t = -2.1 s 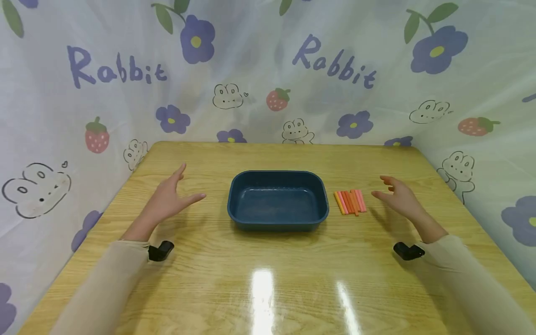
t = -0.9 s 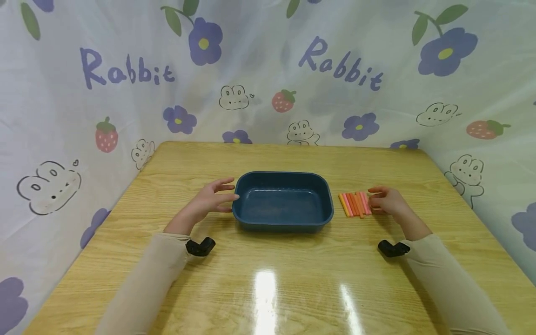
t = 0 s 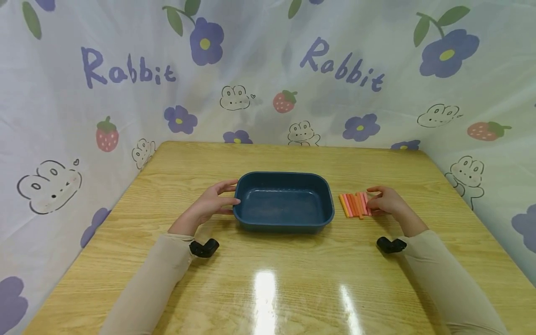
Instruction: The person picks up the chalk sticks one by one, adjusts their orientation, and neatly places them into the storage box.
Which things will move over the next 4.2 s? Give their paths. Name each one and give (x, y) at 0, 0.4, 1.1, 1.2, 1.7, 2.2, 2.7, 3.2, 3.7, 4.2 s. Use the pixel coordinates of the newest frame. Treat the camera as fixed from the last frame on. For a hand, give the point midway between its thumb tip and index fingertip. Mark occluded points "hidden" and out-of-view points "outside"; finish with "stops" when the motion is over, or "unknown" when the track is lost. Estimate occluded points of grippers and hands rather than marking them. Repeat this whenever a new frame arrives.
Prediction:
pink chalk stick: (368, 204) (367, 204) (362, 191) (359, 189) (342, 178) (323, 173) (304, 170) (280, 172) (258, 182) (248, 190)
right hand: (359, 198) (358, 198) (355, 184) (353, 181) (336, 171) (316, 167) (295, 164) (271, 166) (246, 180) (237, 189)

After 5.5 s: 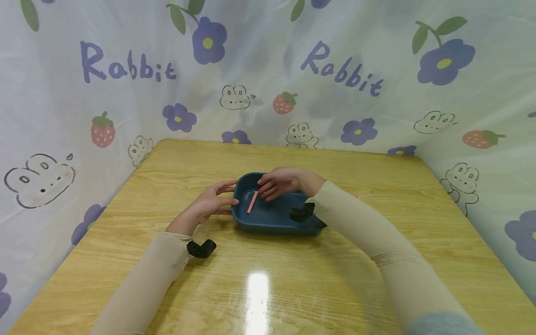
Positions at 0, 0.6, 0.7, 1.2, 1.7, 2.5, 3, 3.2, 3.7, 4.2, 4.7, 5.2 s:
pink chalk stick: hidden hidden hidden (361, 210) (361, 210) (361, 210) (361, 210) (361, 207) (362, 207) (358, 201) (350, 191) (333, 177)
right hand: (249, 183) (280, 180) (286, 180) (311, 182) (335, 187) (355, 196) (353, 199) (352, 200) (351, 201) (350, 194) (342, 183) (324, 171)

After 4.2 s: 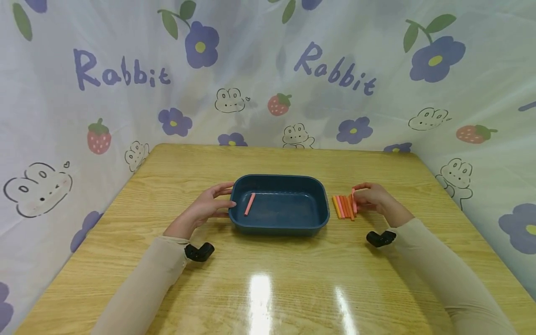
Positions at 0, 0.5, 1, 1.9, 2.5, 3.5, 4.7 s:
pink chalk stick: (354, 200) (345, 190) (328, 177) (295, 170) (272, 176) (255, 193) (252, 204)
right hand: (346, 193) (338, 182) (320, 171) (287, 164) (263, 172) (244, 191) (246, 199)

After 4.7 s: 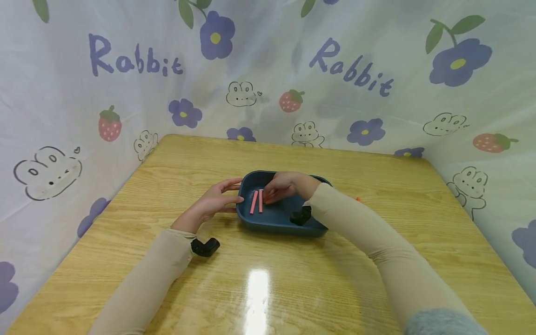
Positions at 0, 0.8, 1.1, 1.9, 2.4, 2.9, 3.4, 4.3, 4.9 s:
orange chalk stick: (362, 210) (362, 210) (362, 210) (362, 210) (362, 210) (362, 210) (363, 209) (363, 192) (346, 181)
right hand: (254, 195) (279, 175) (294, 175) (337, 184) (355, 192) (357, 199) (352, 203) (358, 185) (339, 175)

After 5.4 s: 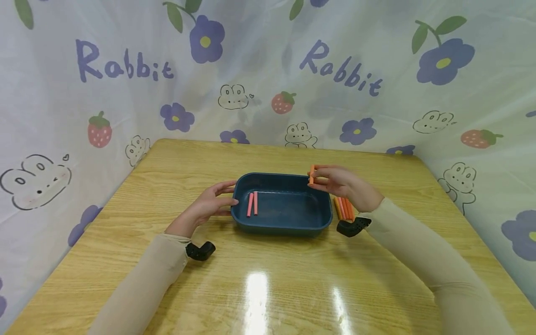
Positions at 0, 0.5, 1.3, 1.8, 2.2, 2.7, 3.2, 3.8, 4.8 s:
orange chalk stick: (312, 175) (288, 173) (266, 187) (263, 198) (259, 202) stops
right hand: (306, 171) (282, 169) (256, 188) (253, 200) (252, 202) (257, 189) (275, 185) (307, 187) (343, 195)

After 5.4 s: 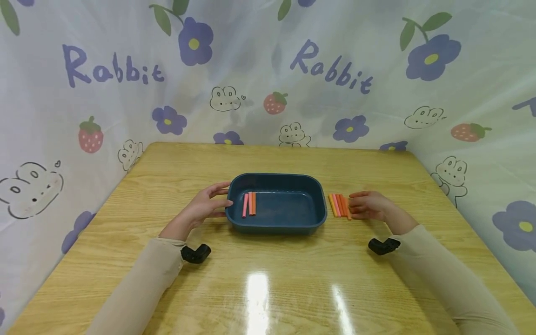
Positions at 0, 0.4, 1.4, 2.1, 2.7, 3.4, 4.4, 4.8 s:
orange chalk stick: (348, 208) (348, 209) (339, 197) (325, 180) (302, 178) (271, 182) (259, 195) (260, 200)
right hand: (343, 199) (339, 203) (334, 191) (321, 176) (296, 174) (261, 180) (251, 196) (251, 201)

